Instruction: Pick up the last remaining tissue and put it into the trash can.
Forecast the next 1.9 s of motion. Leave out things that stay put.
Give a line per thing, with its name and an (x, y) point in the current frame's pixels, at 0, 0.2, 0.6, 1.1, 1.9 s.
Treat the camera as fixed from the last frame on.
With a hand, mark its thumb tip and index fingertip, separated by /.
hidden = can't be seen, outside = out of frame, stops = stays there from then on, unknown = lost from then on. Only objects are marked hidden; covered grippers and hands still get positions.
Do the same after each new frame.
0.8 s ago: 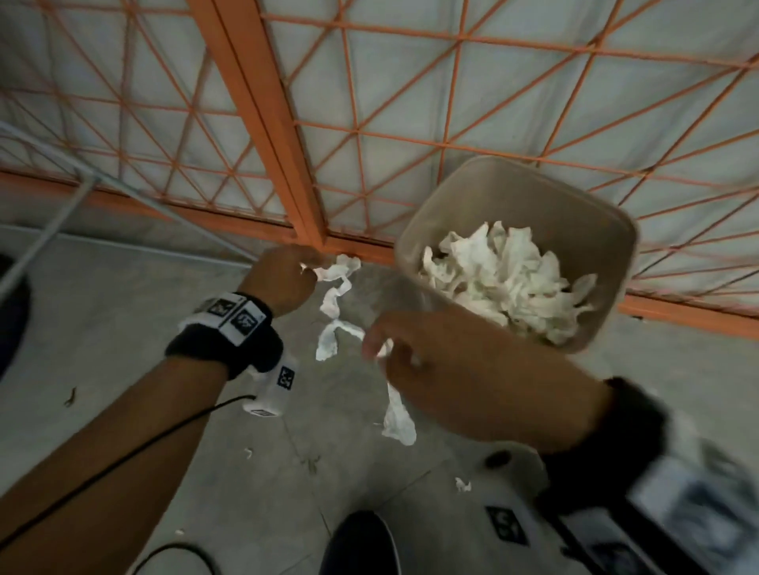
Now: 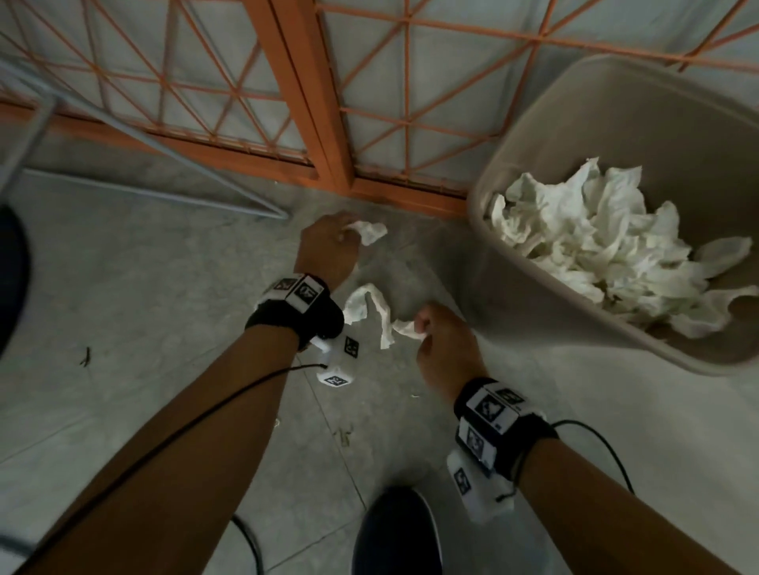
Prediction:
crumpled white tissue: (374, 296) (351, 281) (379, 332) (458, 406) hidden
left hand: (352, 231)/(364, 228) (316, 246)/(326, 269) (373, 330)/(381, 322) (460, 397)/(437, 343) outside
right hand: (431, 342)/(416, 332) (380, 323)/(379, 282) (385, 335)/(376, 334) (452, 391)/(424, 370) outside

